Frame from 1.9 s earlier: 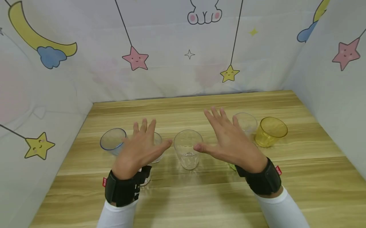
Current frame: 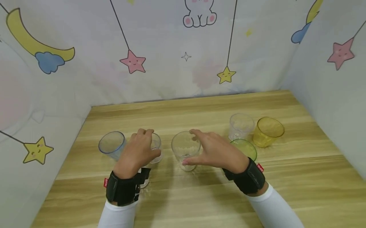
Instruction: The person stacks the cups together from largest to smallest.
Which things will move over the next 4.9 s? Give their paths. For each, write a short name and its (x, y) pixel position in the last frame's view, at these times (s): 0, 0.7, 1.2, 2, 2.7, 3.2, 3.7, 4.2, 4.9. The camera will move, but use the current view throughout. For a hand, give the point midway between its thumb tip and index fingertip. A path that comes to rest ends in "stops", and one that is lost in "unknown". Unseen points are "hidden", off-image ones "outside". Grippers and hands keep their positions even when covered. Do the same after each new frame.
clear plastic cup: (153, 148) (156, 138) (155, 133) (162, 130) (173, 134) (181, 137) (184, 139) (187, 141) (187, 141)
left hand: (153, 140) (156, 131) (153, 125) (150, 120) (167, 126) (176, 129) (183, 133) (190, 136) (190, 136)

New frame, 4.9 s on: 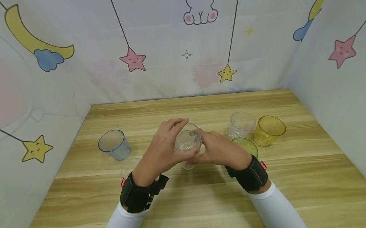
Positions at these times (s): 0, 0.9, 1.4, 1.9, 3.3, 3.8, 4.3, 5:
clear plastic cup: (242, 125) (242, 125) (242, 125) (242, 125) (242, 126) (241, 123) (241, 117) (234, 114)
left hand: (190, 134) (190, 137) (189, 138) (188, 141) stops
right hand: (185, 146) (206, 131) (221, 120) (231, 117) (237, 122) (237, 116) (235, 109) (228, 105)

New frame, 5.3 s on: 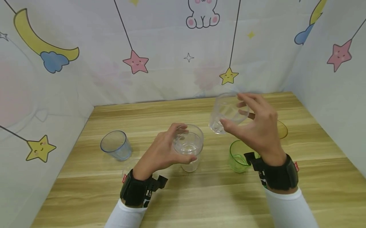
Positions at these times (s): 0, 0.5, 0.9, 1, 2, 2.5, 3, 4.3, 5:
clear plastic cup: (189, 141) (189, 141) (189, 142) (189, 142) (186, 147) (187, 149) stops
clear plastic cup: (228, 114) (221, 116) (219, 116) (217, 117) (196, 124) (188, 132) (188, 134) stops
right hand: (225, 108) (218, 112) (217, 112) (215, 113) (194, 122) (187, 129) (186, 130) (204, 142) (218, 141)

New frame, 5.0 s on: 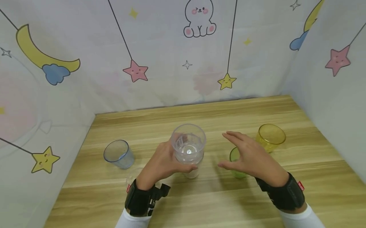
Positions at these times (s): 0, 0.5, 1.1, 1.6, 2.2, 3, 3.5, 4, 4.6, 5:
green plastic cup: (239, 163) (239, 163) (237, 161) (236, 160) (233, 153) (227, 147) (223, 143) (219, 140) (218, 136) (211, 134)
right hand: (218, 148) (220, 152) (227, 157) (230, 154) (227, 144) (223, 138) (222, 132) (222, 128) (227, 123) (227, 121)

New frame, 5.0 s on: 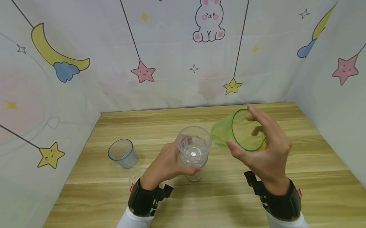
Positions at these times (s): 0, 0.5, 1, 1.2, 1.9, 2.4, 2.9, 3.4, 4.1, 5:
green plastic cup: (238, 131) (230, 130) (221, 132) (217, 133) (203, 137) (193, 136) stops
right hand: (236, 124) (229, 126) (223, 129) (219, 130) (200, 132) (191, 134) (192, 136) (190, 141) (194, 145) (203, 147)

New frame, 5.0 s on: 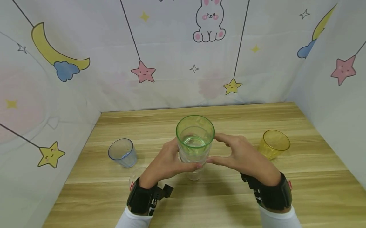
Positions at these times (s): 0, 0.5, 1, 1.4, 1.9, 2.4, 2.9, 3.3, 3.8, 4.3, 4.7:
right hand: (203, 146) (213, 143) (222, 141) (228, 138) (236, 136) (243, 134) (249, 133) (256, 134) (260, 136) (266, 138) (266, 137)

